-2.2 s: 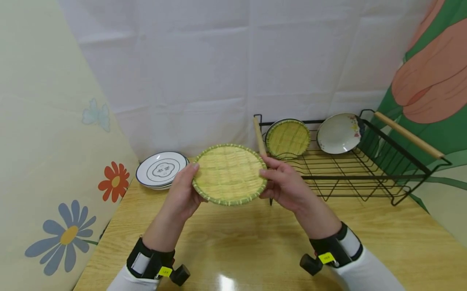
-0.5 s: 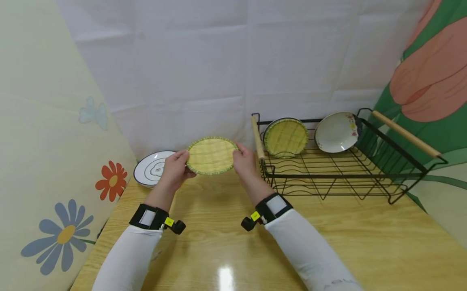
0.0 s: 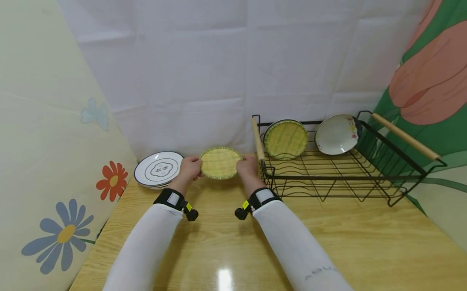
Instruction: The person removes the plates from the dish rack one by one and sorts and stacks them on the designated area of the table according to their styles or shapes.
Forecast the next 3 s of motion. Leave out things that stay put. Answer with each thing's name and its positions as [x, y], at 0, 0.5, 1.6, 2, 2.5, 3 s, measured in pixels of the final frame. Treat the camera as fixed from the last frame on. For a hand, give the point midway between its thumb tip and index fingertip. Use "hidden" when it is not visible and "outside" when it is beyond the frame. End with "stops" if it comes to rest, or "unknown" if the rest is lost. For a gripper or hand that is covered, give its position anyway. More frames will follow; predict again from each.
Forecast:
left hand: [211, 159] [213, 166] [211, 169] [210, 163] [215, 160] unknown
right hand: [250, 159] [251, 165] [250, 171] [243, 161] [222, 177] unknown

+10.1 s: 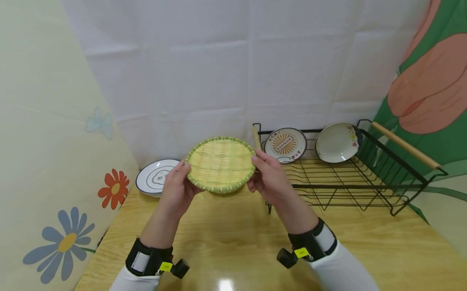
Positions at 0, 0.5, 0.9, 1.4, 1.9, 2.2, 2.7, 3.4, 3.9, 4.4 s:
yellow-green woven plate: [220, 164] [212, 163] [219, 168] [222, 173] stops
left hand: [205, 159] [197, 159] [207, 167] [213, 173] [213, 175] [214, 175] [214, 175] [211, 175] [221, 172] unknown
right hand: [259, 151] [245, 153] [248, 161] [251, 169] [252, 174] [254, 175] [253, 175] [251, 176] [230, 195] unknown

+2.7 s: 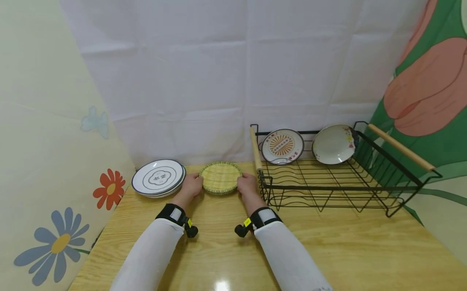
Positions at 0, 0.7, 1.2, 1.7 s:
right hand: [250, 176] [247, 176] [227, 195] unknown

